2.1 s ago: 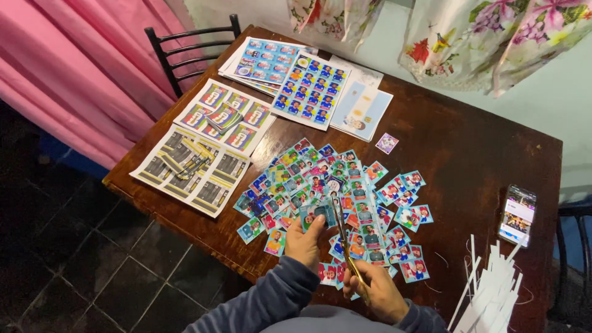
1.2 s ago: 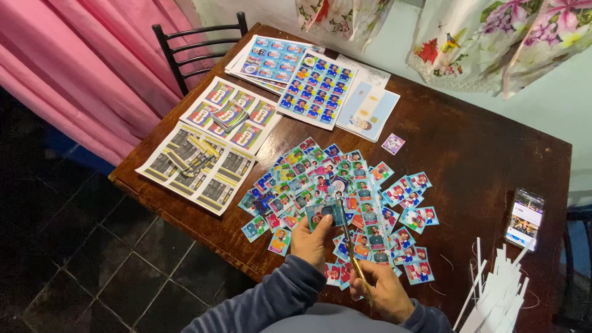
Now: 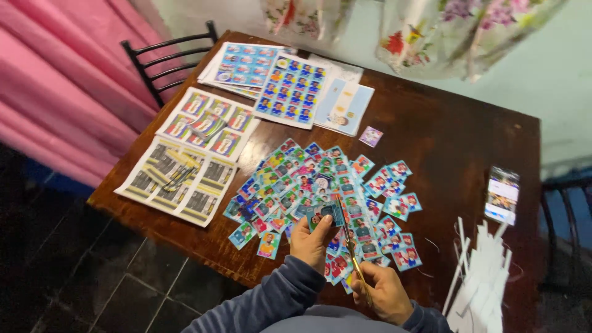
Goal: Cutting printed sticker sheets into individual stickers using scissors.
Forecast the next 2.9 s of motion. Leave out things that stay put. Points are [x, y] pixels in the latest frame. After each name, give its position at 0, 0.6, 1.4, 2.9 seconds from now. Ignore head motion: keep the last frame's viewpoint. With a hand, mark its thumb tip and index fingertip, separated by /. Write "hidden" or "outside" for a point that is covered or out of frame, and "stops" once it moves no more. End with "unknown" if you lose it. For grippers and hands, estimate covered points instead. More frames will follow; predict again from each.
gold-handled scissors: [351, 247] [432, 295] [462, 310] [424, 299]
single teal player sticker: [325, 216] [430, 252] [358, 219] hidden
strip of teal player stickers: [356, 208] [356, 208] [356, 208] [363, 196]
left hand: [328, 218]/[328, 215] [431, 256]/[435, 251] [357, 233]/[354, 217] [347, 187]/[346, 182]
right hand: [353, 282]/[355, 287] [415, 327]/outside outside [410, 326]/[410, 332]

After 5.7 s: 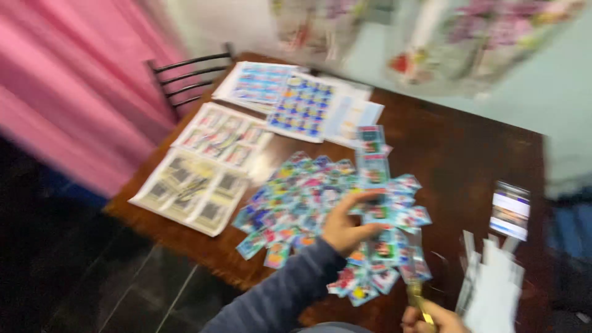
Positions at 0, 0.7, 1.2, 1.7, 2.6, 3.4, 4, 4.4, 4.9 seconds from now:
gold-handled scissors: [414, 289] [401, 282] [399, 282] [399, 281] [398, 281] [396, 280] [404, 283] [409, 287] [434, 304]
strip of teal player stickers: [376, 194] [368, 182] [366, 183] [366, 183] [365, 185] [364, 184] [373, 191] [391, 202] [434, 212]
left hand: [382, 228]/[379, 195] [378, 224]/[371, 190] [378, 225]/[369, 191] [376, 226]/[368, 192] [376, 225]/[368, 192] [377, 223]/[367, 191] [383, 230]/[375, 198] [395, 244]/[392, 209] [432, 261]/[436, 222]
right hand: [422, 326]/[413, 323] [406, 326]/[406, 332] [402, 323]/[404, 332] [401, 323]/[405, 331] [407, 322]/[407, 332] [403, 320]/[406, 329] [406, 320]/[409, 331] [410, 320]/[410, 329] outside

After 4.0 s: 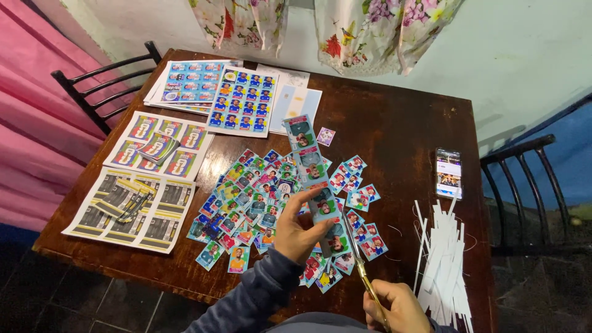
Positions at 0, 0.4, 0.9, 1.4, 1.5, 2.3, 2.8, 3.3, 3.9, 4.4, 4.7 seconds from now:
gold-handled scissors: [360, 265] [364, 268] [389, 279] [425, 309] [432, 316] [432, 314] [430, 311] [427, 310] [434, 310] [430, 310] [426, 309]
strip of teal player stickers: [316, 185] [334, 193] [373, 196] [438, 220] [450, 225] [440, 233] [439, 231] [437, 230] [442, 235] [440, 234] [437, 236]
left hand: [330, 221]/[319, 191] [343, 233]/[336, 199] [376, 242]/[376, 206] [434, 267]/[440, 230] [445, 274]/[451, 236] [436, 276]/[441, 241] [434, 273]/[440, 238] [434, 273]/[439, 237] [436, 279]/[443, 244] [435, 278]/[441, 243] [433, 269]/[437, 225]
right hand: [365, 300]/[370, 309] [367, 301]/[370, 308] [384, 313]/[389, 322] outside outside outside [419, 330]/outside [416, 332]/outside [426, 327]/outside [418, 326]/outside [416, 329]/outside

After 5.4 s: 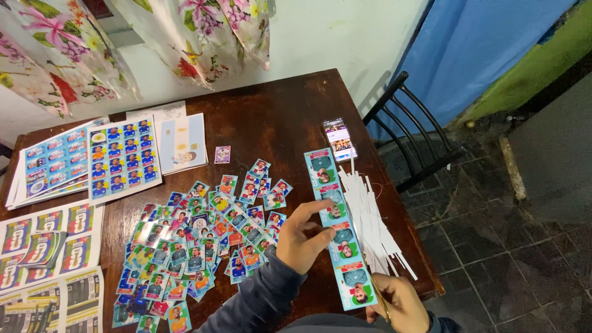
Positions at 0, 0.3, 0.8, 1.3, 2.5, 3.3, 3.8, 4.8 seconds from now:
gold-handled scissors: [367, 267] [367, 268] [368, 266] [369, 268] [367, 266] [367, 264] [365, 259] [369, 255]
strip of teal player stickers: [339, 227] [340, 227] [339, 228] [341, 229] [347, 245] [349, 248] [349, 252] [356, 260]
left hand: [331, 232]/[329, 204] [334, 235]/[331, 205] [333, 235]/[332, 205] [335, 236]/[332, 206] [341, 251]/[336, 209] [344, 253]/[339, 211] [346, 257]/[341, 215] [351, 266]/[349, 222]
right hand: [366, 294]/[358, 293] [365, 299]/[359, 294] [365, 290]/[351, 285] [362, 290]/[354, 290] [361, 285]/[354, 286] [361, 280]/[359, 286] [359, 279]/[356, 282] [359, 271]/[359, 275]

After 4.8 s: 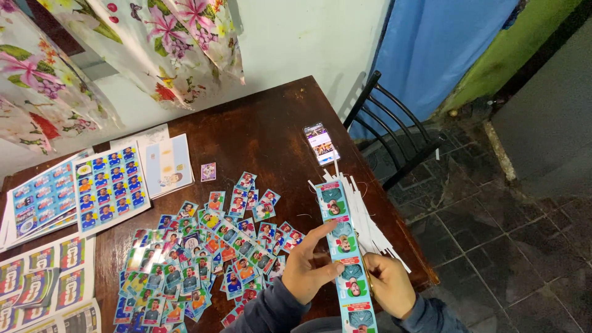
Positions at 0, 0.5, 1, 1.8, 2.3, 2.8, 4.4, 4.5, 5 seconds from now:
gold-handled scissors: [363, 253] [363, 252] [365, 252] [366, 232] [381, 225] [321, 217] hidden [239, 213] [215, 225]
strip of teal player stickers: [347, 260] [348, 260] [350, 261] [346, 262] [208, 291] outside hidden [239, 271] [187, 321]
left hand: [343, 266]/[336, 223] [343, 267]/[337, 224] [344, 267]/[340, 225] [338, 266]/[334, 223] [203, 299]/[201, 266] outside/[200, 326] [227, 291]/[225, 279] [218, 315]/[215, 297] outside/[196, 322]
right hand: [355, 271]/[355, 274] [357, 271]/[359, 274] [359, 270]/[359, 271] [364, 263]/[366, 271] [388, 244]/[385, 256] [321, 243]/[320, 242] [223, 246]/[222, 239] [237, 241]/[237, 233] [228, 256]/[228, 250]

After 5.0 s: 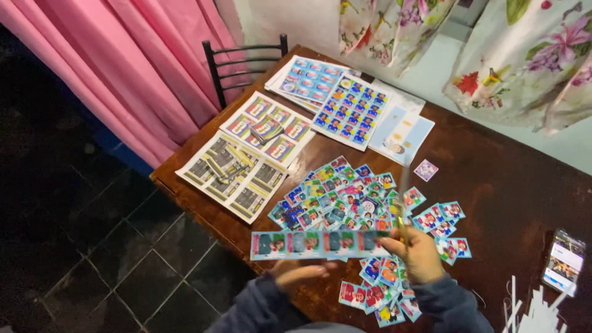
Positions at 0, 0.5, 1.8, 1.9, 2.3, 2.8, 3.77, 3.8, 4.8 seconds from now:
gold-handled scissors: [401, 211] [366, 279] [356, 251] [356, 251] [355, 251] [354, 250] [384, 226] [383, 226] [354, 252]
strip of teal player stickers: [321, 244] [301, 220] [310, 223] [308, 224] [305, 224] [305, 225] [327, 234] [326, 233] [323, 227]
left hand: [318, 268]/[325, 252] [320, 218]/[319, 213] [338, 221]/[341, 224] [338, 221]/[341, 224] [337, 222]/[339, 223] [336, 222]/[339, 225] [329, 238]/[333, 236] [327, 237]/[330, 234] [335, 229]/[338, 227]
right hand: [385, 240]/[388, 237] [371, 301]/[370, 306] [360, 269]/[358, 285] [360, 269]/[358, 285] [359, 272]/[359, 287] [356, 272]/[357, 285] [374, 246]/[372, 252] [375, 247]/[373, 254] [362, 273]/[356, 287]

